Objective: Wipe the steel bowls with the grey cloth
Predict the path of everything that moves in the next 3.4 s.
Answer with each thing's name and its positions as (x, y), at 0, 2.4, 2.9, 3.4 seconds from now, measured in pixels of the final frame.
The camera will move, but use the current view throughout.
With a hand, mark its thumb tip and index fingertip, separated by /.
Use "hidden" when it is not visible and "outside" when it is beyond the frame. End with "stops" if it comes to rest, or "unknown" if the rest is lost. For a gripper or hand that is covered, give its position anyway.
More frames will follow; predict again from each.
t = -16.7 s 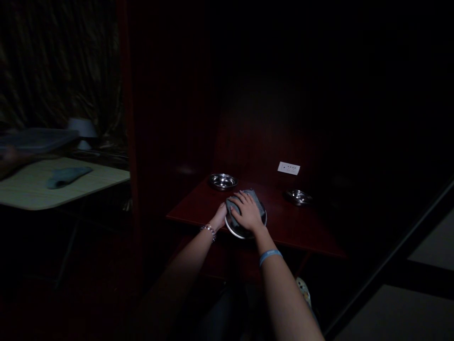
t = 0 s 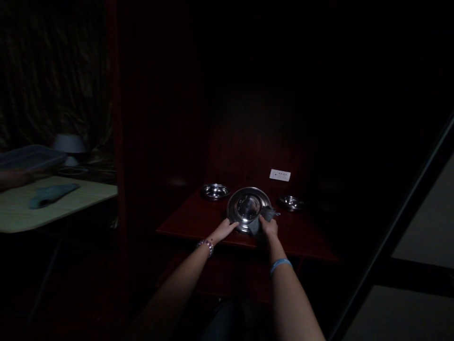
left hand: (240, 223)/(241, 218) (236, 221)/(236, 212) (234, 216)/(236, 213) (232, 211)/(236, 210)

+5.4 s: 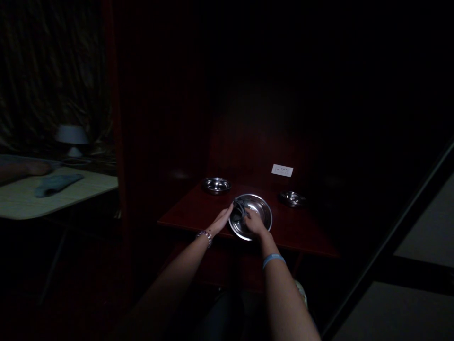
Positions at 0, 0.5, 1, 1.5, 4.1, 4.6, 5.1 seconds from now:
steel bowl: (250, 217) (248, 213) (248, 214) (247, 212) (245, 210) stops
grey cloth: hidden (237, 217) (250, 211) (271, 205) (244, 208) (293, 217) (262, 195)
left hand: (234, 205)/(241, 208) (231, 204)/(237, 206) (231, 204)/(238, 205) (230, 203)/(236, 205) (226, 202)/(234, 205) stops

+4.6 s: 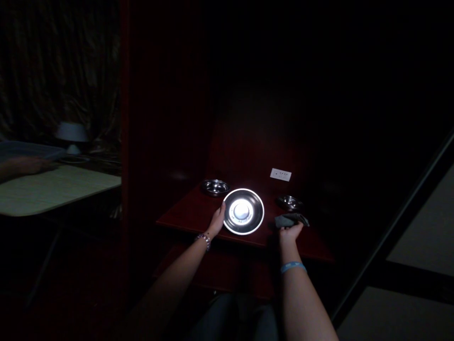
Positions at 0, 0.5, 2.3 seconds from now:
grey cloth: (291, 221) (261, 198) (237, 214)
right hand: (300, 217)/(288, 211) (258, 207)/(255, 198) (249, 205)/(244, 202)

